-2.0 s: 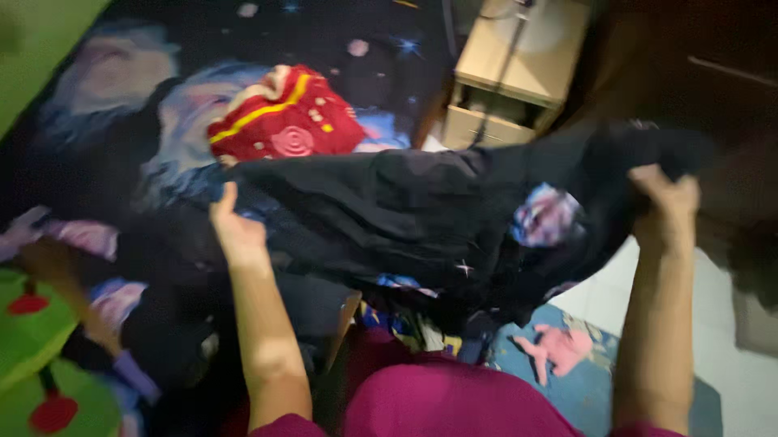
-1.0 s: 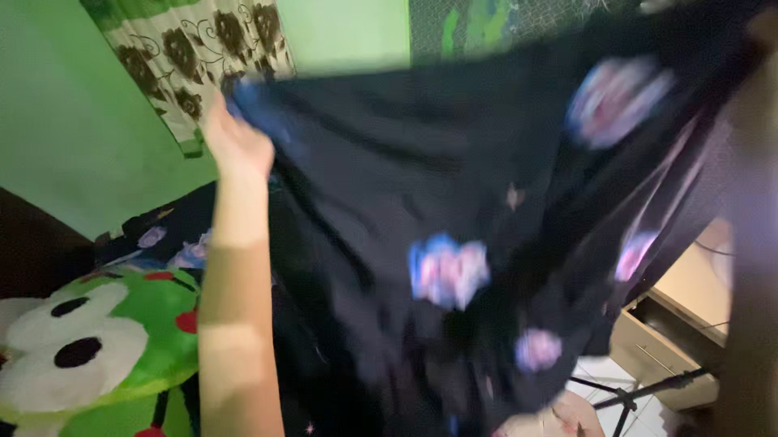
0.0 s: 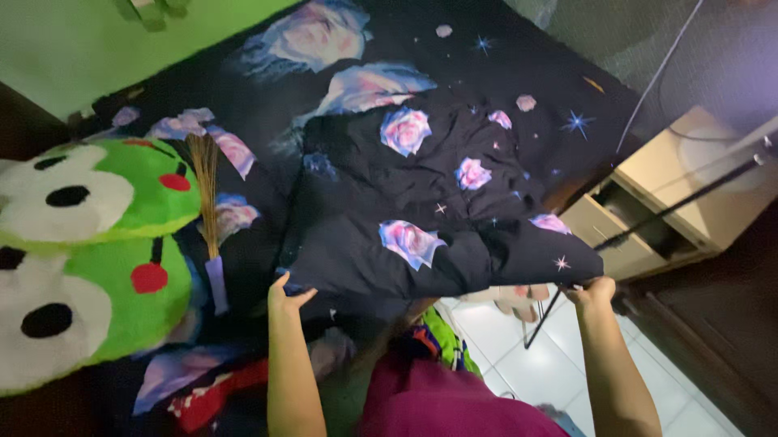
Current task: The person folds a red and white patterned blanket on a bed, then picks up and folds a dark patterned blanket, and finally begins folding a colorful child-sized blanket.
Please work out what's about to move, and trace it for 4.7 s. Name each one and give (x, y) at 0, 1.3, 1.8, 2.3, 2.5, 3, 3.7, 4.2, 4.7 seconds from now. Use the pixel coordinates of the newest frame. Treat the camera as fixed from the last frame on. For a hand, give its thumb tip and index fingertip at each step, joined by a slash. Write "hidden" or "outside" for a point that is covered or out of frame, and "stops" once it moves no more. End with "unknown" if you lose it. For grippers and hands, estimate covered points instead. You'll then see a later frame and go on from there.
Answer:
black rose-patterned blanket: (432, 212) (420, 109) (409, 132) (413, 134) (412, 123) (476, 52) (439, 133) (425, 165) (432, 164)
left hand: (280, 263)/(290, 263) (257, 81)/(255, 79) (384, 153)/(378, 136) (390, 197)/(383, 161) (382, 189)/(365, 160) (375, 141)/(363, 131) (385, 181)/(388, 185) (394, 216)/(397, 224) (391, 205)/(404, 206)
right hand: (601, 261)/(582, 245) (593, 58)/(591, 52) (455, 149)/(464, 134) (478, 159)/(470, 158) (477, 133)/(472, 130) (534, 25)/(528, 21) (422, 95)/(433, 74) (452, 228)/(462, 236) (478, 212)/(462, 208)

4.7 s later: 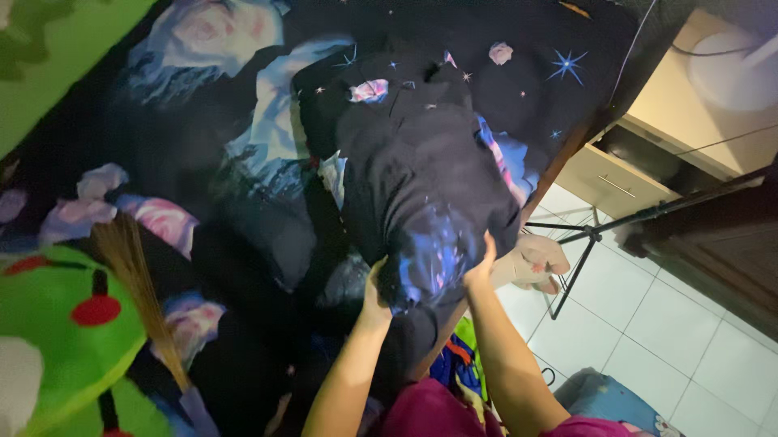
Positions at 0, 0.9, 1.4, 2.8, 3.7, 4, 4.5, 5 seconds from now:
black rose-patterned blanket: (419, 188) (393, 129) (387, 142) (406, 168) (418, 172) (407, 169) (409, 186) (410, 190)
left hand: (385, 260)/(401, 256) (270, 157)/(289, 148) (330, 172)/(307, 179) (353, 183)/(333, 175) (321, 189)/(320, 186) (342, 149)/(318, 142) (362, 125)/(338, 110) (333, 99)/(322, 99)
right hand: (490, 232)/(468, 228) (437, 74)/(472, 44) (418, 138)/(445, 126) (452, 150)/(476, 142) (501, 130)/(505, 137) (434, 86)/(440, 58) (424, 90)/(427, 79) (423, 82)/(422, 70)

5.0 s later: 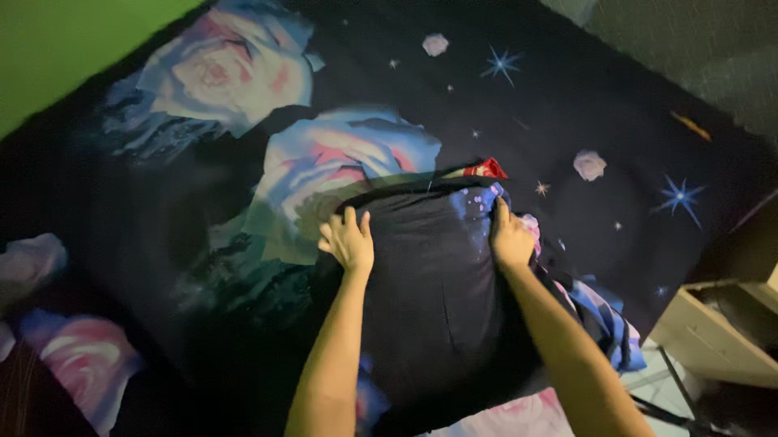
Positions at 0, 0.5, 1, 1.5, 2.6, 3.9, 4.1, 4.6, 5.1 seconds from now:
black rose-patterned blanket: (438, 297) (437, 297) (450, 293) (431, 275) (398, 219) stops
left hand: (367, 211)/(351, 208) (440, 262)/(411, 228) (430, 252)/(403, 222) (432, 266)/(406, 235) outside outside outside outside outside
right hand: (501, 209)/(502, 192) (486, 207)/(484, 188) (498, 287)/(520, 259) (518, 269)/(541, 259) outside outside outside outside outside

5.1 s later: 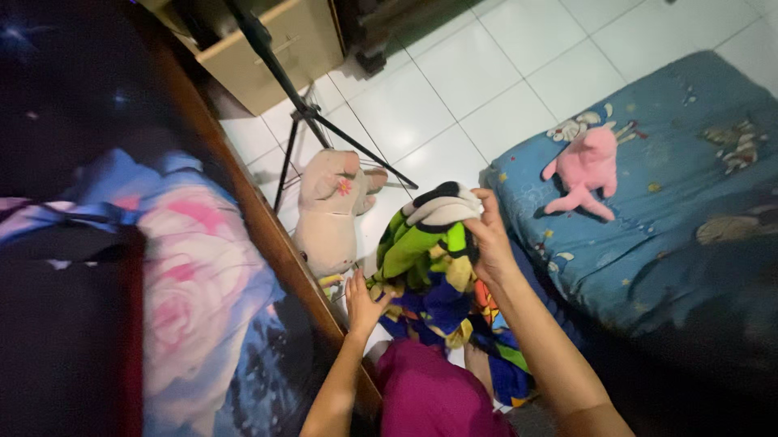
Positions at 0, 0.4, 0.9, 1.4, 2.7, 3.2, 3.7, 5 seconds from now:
colorful cartoon child's blanket: (438, 267) (479, 279) (445, 299) hidden hidden hidden hidden hidden
left hand: (394, 293)/(360, 265) (388, 222)/(383, 205) (453, 283)/(472, 254) (233, 237)/(238, 202) outside unknown
right hand: (460, 220)/(467, 195) (602, 255)/(558, 213) (538, 174)/(477, 189) (678, 200)/(584, 156) outside/(329, 198) unknown

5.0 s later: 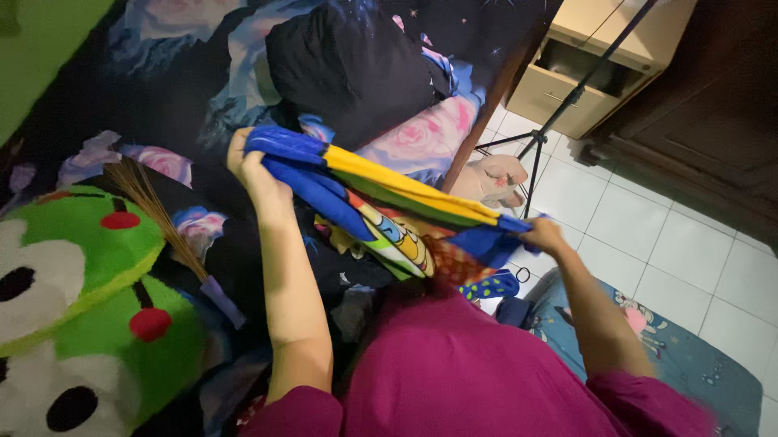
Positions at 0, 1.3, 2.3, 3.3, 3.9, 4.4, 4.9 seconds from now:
colorful cartoon child's blanket: (395, 218) (479, 233) (404, 224) (423, 194) (441, 205) (457, 254) (453, 250)
left hand: (264, 145)/(260, 135) (352, 183)/(350, 182) (368, 177)/(362, 154) (362, 282)/(349, 282) (356, 281)/(304, 313) (437, 215)/(421, 202) (434, 220)/(426, 203)
right hand: (509, 236)/(516, 228) (581, 179)/(588, 168) (421, 202)/(409, 186) (400, 66)/(400, 60) (391, 74)/(382, 58) (446, 207)/(434, 196) (447, 212)/(434, 203)

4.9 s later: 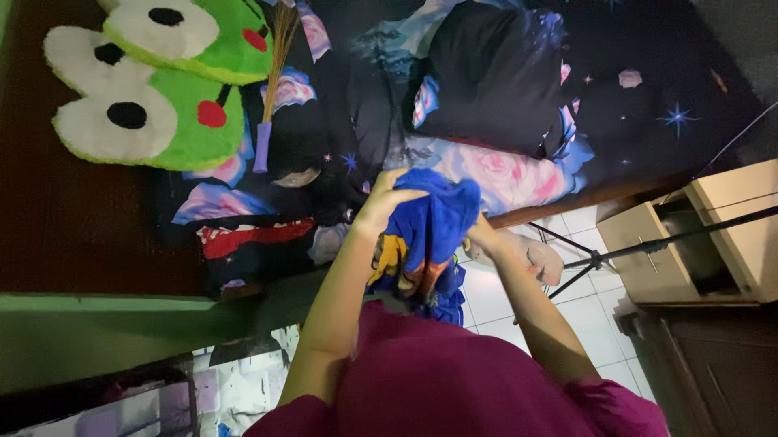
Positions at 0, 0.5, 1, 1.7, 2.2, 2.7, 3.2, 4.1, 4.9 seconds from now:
colorful cartoon child's blanket: (425, 243) (445, 230) (467, 228) (478, 215) (474, 213) (428, 179) (421, 158) (415, 137) (376, 132)
left hand: (424, 193)/(431, 178) (423, 167)/(426, 153) (430, 176)/(437, 171) (474, 159)/(476, 150) (485, 158)/(486, 150) (423, 161)/(404, 135) (361, 126)/(371, 118) (369, 152)/(373, 138) (356, 163)/(319, 126)
right hand: (451, 222)/(450, 209) (489, 179)/(475, 183) (551, 151)/(533, 148) (535, 185)/(536, 170) (509, 159)/(496, 147) (453, 73)/(447, 69) (504, 55)/(511, 44) (468, 54)/(484, 26) (390, 85)/(395, 77)

